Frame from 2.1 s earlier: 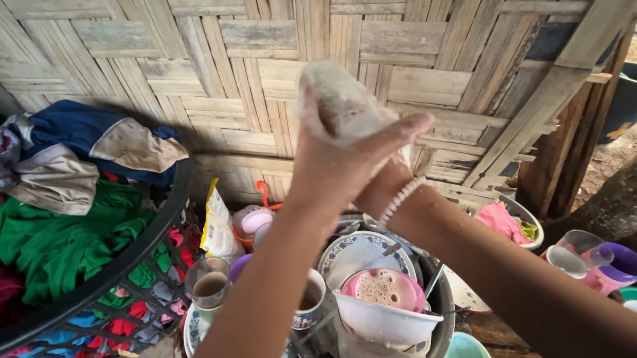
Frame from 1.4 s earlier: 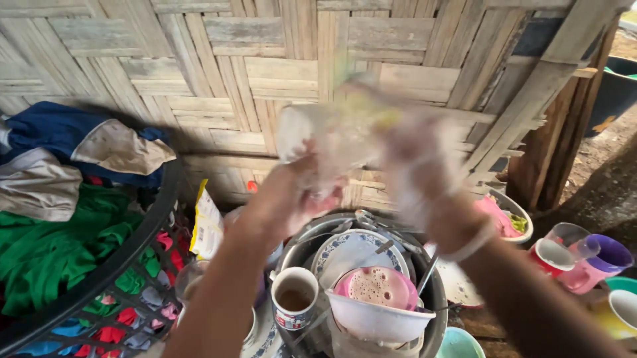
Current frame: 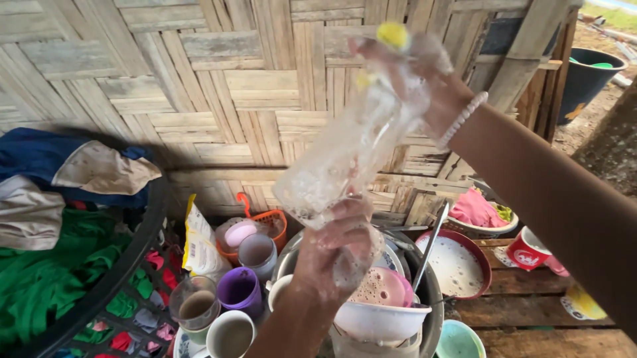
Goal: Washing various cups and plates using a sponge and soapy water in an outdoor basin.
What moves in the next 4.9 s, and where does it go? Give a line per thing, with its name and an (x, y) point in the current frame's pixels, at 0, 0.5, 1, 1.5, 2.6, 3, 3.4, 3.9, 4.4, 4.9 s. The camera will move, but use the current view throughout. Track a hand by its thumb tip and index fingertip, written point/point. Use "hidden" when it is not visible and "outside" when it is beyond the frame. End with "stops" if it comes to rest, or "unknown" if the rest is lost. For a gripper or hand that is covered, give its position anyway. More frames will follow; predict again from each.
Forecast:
clear drinking glass: (343, 154) (319, 126) (324, 108) (363, 96) (344, 115) (329, 133) (330, 132) (350, 134) (346, 132) (385, 124)
yellow and green sponge: (388, 45) (286, 125) (332, 60) (393, 81) (431, 59) (345, 111) (376, 109) (404, 96) (365, 106) (430, 50)
left hand: (338, 194)/(344, 195) (313, 166)/(316, 167) (323, 144)/(331, 125) (344, 141)/(358, 136) (331, 153)/(339, 154) (329, 153)/(334, 164) (345, 145)/(353, 156) (358, 167)/(359, 163) (365, 161)/(372, 147) (382, 157)/(386, 160)
right hand: (360, 50)/(368, 61) (312, 159)/(295, 111) (347, 61)/(340, 67) (416, 80)/(384, 72) (426, 59)/(415, 66) (359, 113)/(357, 97) (352, 102)/(347, 92) (391, 83)/(393, 90) (357, 94)/(351, 90) (404, 35)/(414, 27)

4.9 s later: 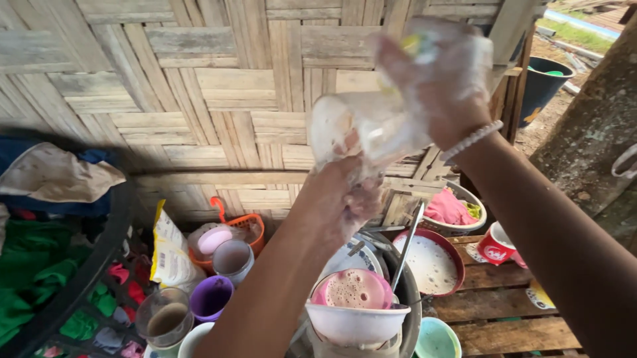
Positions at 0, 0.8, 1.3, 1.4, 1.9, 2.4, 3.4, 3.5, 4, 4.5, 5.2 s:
clear drinking glass: (366, 124) (328, 123) (326, 122) (309, 125) (356, 99) (339, 125) (354, 131) (349, 132) (296, 116) (342, 100) (333, 145)
yellow and green sponge: (410, 52) (376, 78) (371, 63) (366, 102) (453, 32) (382, 54) (392, 72) (394, 70) (316, 81) (402, 62) (324, 96)
left hand: (364, 157)/(368, 160) (348, 155)/(356, 151) (361, 154)/(360, 136) (358, 150)/(364, 145) (347, 141)/(347, 125) (338, 153)/(331, 124) (323, 136)/(321, 115) (330, 140)/(334, 129) (318, 144)/(324, 123) (330, 150)/(331, 166) (293, 109)/(332, 117)
right hand: (385, 35)/(395, 28) (354, 63)/(363, 77) (349, 53)/(363, 54) (330, 90)/(360, 72) (403, 60)/(428, 24) (388, 63)/(378, 49) (413, 75)/(383, 67) (417, 73)/(388, 62) (349, 85)/(347, 60) (384, 75)/(371, 74) (342, 107)/(331, 86)

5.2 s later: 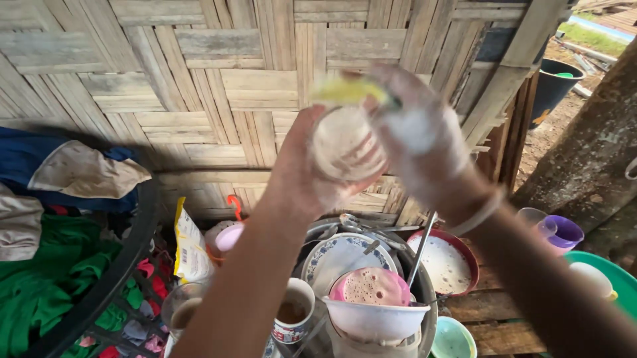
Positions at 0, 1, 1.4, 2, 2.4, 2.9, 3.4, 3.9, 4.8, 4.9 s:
clear drinking glass: (346, 142) (370, 160) (371, 166) (510, 228) (556, 216) (525, 227) (537, 218) stops
yellow and green sponge: (350, 92) (346, 147) (388, 192) (568, 219) (597, 198) (570, 191) (525, 201) (442, 236) (431, 249) (430, 257)
left hand: (316, 105)/(354, 113) (391, 146)/(389, 156) (375, 146)/(391, 157) (496, 209)/(530, 234) (486, 216)/(499, 224) (488, 211)/(494, 215) (453, 200)/(459, 204) (380, 221)/(382, 224) (363, 248)/(332, 219) (360, 245)/(328, 220)
right hand: (369, 103)/(358, 82) (387, 153)/(362, 148) (395, 188)/(381, 179) (576, 233)/(573, 225) (607, 218)/(599, 213) (585, 188)/(578, 191) (530, 191)/(526, 191) (435, 253)/(432, 234) (425, 232)/(427, 240) (423, 245)/(432, 239)

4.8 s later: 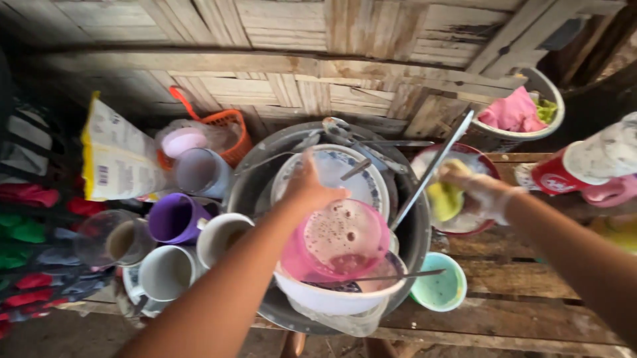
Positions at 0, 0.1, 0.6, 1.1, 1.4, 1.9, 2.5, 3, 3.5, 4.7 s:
yellow and green sponge: (446, 194) (442, 204) (453, 192) (466, 172) (447, 179) (446, 188) (470, 185) (423, 108) (266, 159) outside
tall translucent plastic tumbler: hidden hidden (290, 184) (283, 124) (309, 144) (307, 168) (342, 107) (364, 137) (371, 132) (326, 121)
left hand: (347, 193)/(310, 147) (343, 191)/(305, 149) (332, 163)/(315, 159) (274, 122)/(313, 133) (269, 129)/(309, 144) (297, 166)/(298, 168) (311, 110)/(313, 111) (325, 139)/(344, 128) (317, 155)/(338, 147) (217, 140)/(273, 130)
right hand: (444, 171)/(443, 180) (436, 189)/(452, 179) (447, 194)/(447, 181) (462, 169)/(448, 165) (448, 192)/(457, 166) (447, 201)/(451, 185) (469, 179)/(457, 184) (430, 131)/(422, 104) (288, 151)/(292, 130) unknown

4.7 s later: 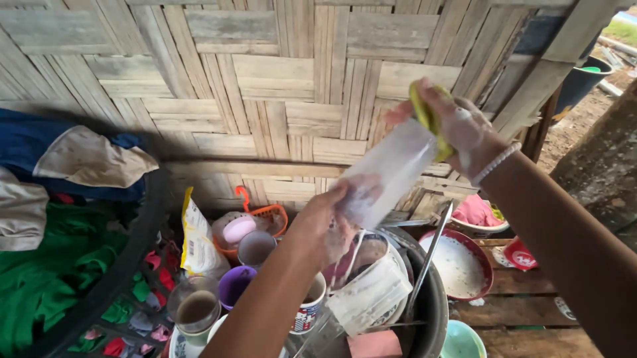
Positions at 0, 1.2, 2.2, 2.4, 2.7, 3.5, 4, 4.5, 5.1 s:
yellow and green sponge: (428, 117) (471, 305) (466, 300) (464, 251) (438, 247) (450, 249) (366, 189) (352, 136) (333, 144)
tall translucent plastic tumbler: (388, 174) (350, 208) (354, 224) (354, 218) (355, 220) (362, 217) (376, 172) (353, 156) (354, 174)
left hand: (344, 183)/(364, 180) (323, 178)/(356, 185) (337, 195)/(359, 205) (336, 191)/(359, 201) (336, 193)/(360, 205) (353, 191)/(372, 206) (375, 171)/(399, 179) (334, 132)/(356, 139) (319, 148)/(363, 146)
right hand: (420, 88)/(399, 105) (470, 306)/(481, 295) (469, 284)/(467, 289) (463, 245)/(462, 245) (436, 260)/(444, 242) (440, 243)/(440, 243) (385, 207)/(377, 183) (356, 177)/(337, 146) (359, 130)/(340, 120)

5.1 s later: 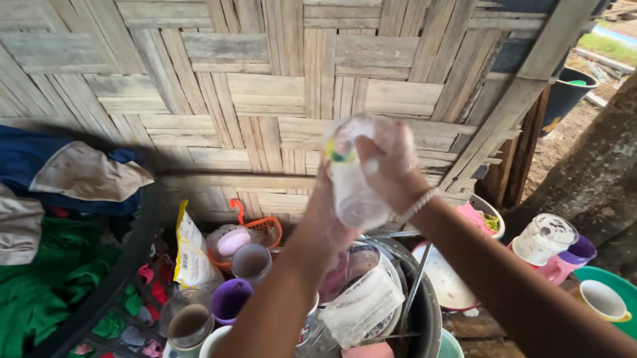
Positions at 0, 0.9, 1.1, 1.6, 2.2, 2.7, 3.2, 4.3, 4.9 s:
yellow and green sponge: (338, 151) (328, 189) (347, 118) (377, 160) (342, 158) (352, 165) (385, 161) (397, 67) (391, 49)
tall translucent plastic tumbler: (356, 179) (327, 173) (354, 194) (363, 188) (360, 182) (325, 150) (331, 154) (393, 164) (382, 141)
left hand: (325, 155)/(364, 154) (308, 168)/(352, 166) (328, 157)/(373, 155) (325, 159)/(377, 167) (338, 141)/(379, 152) (300, 149)/(357, 134) (293, 139)/(344, 133) (344, 132)/(417, 144) (400, 153)/(370, 148)
right hand: (361, 139)/(345, 130) (347, 205)/(335, 172) (360, 148)/(349, 127) (368, 135)/(368, 140) (366, 165)/(347, 166) (371, 175)/(366, 158) (389, 151)/(384, 140) (401, 60)/(402, 43) (398, 82)/(398, 69)

